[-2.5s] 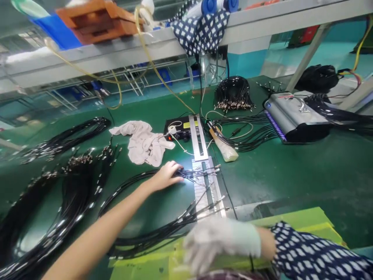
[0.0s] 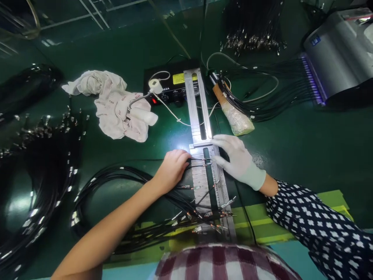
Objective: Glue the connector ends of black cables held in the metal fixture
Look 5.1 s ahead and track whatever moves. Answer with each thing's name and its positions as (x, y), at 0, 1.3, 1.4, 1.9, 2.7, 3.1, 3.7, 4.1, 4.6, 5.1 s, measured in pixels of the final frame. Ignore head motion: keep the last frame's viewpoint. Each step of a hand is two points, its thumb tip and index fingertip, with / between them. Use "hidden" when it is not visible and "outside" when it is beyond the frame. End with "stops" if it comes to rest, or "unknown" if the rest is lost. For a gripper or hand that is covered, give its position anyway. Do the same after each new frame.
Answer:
small looped bundle of black cables: (125, 206) (129, 206) (128, 208) (127, 207) (133, 195) (135, 194) (135, 195) (130, 208) (131, 204) (134, 198)
left hand: (185, 162)/(189, 159) (183, 169)/(190, 162) (180, 183)/(184, 177) (174, 195)/(177, 198) (186, 165)/(193, 163) (179, 163)/(193, 157) (183, 165)/(194, 159) (188, 183)/(193, 176) (178, 173)/(180, 175) (189, 166)/(198, 161)
right hand: (214, 155)/(210, 143) (214, 166)/(206, 159) (210, 175)/(202, 170) (214, 194)/(209, 195) (229, 153)/(223, 153) (229, 154)/(223, 154) (228, 154)/(222, 155) (229, 159)/(223, 161) stops

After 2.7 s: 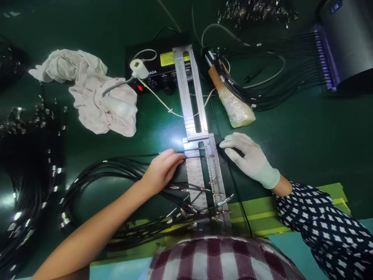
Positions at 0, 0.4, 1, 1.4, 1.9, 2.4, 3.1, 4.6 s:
small looped bundle of black cables: (119, 198) (121, 197) (122, 198) (117, 212) (117, 208) (120, 202) (122, 201) (123, 200)
left hand: (180, 162)/(187, 160) (171, 159)/(187, 153) (176, 161)/(188, 154) (182, 181)/(187, 173) (171, 171)/(172, 173) (182, 163)/(193, 158) (180, 166)/(191, 157) (186, 165)/(193, 163)
right hand: (226, 148)/(220, 148) (226, 149)/(219, 149) (225, 149)/(219, 150) (226, 155)/(220, 157) (225, 156)/(219, 156) (225, 156)/(219, 156) (224, 155)/(219, 155) (224, 162)/(218, 162)

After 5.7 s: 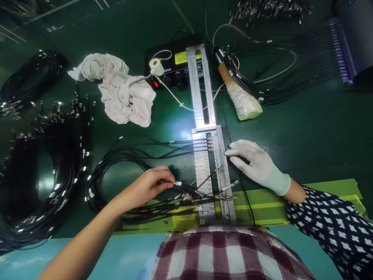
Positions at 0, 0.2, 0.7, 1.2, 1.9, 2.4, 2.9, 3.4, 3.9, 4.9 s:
small looped bundle of black cables: (134, 183) (134, 184) (140, 178) (141, 175) (137, 184) (138, 183) (138, 183) (135, 187) (137, 186) (137, 183)
left hand: (175, 180)/(176, 183) (185, 165)/(188, 165) (197, 158)/(203, 154) (198, 156)/(206, 154) (190, 196)/(192, 194) (191, 163)/(198, 162) (176, 194)/(184, 192) (174, 179)/(180, 176) (181, 184)/(184, 183) (198, 165)/(202, 164)
right hand: (232, 156)/(226, 155) (232, 155)/(226, 155) (231, 154)/(226, 154) (231, 155)/(226, 155) (232, 158)/(226, 157) (232, 157)/(226, 157) (232, 156)/(226, 156) (232, 156)/(225, 156) (232, 156)/(226, 156) (239, 161)/(232, 162)

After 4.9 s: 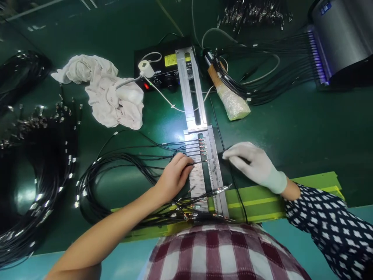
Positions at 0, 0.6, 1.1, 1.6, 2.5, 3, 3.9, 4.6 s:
small looped bundle of black cables: (127, 187) (126, 180) (129, 177) (130, 179) (121, 194) (124, 191) (127, 185) (130, 183)
left hand: (191, 166)/(194, 165) (181, 165)/(192, 159) (183, 164)/(195, 158) (178, 167)/(191, 159) (185, 177)/(193, 171) (182, 175)/(186, 173) (191, 167)/(198, 161) (190, 167)/(198, 163)
right hand: (229, 160)/(223, 161) (227, 150)/(222, 151) (228, 150)/(222, 152) (227, 150)/(221, 151) (228, 158)/(222, 158) stops

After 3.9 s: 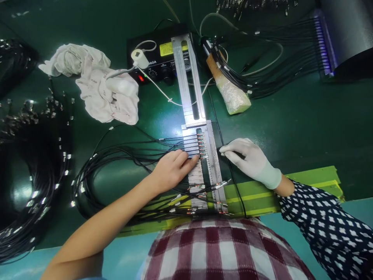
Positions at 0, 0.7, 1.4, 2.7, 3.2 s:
small looped bundle of black cables: (124, 181) (126, 180) (126, 179) (120, 182) (118, 188)
left hand: (189, 163)/(197, 156) (188, 163)/(197, 159) (180, 168)/(193, 158) (186, 168)/(196, 163) (191, 192)/(197, 181)

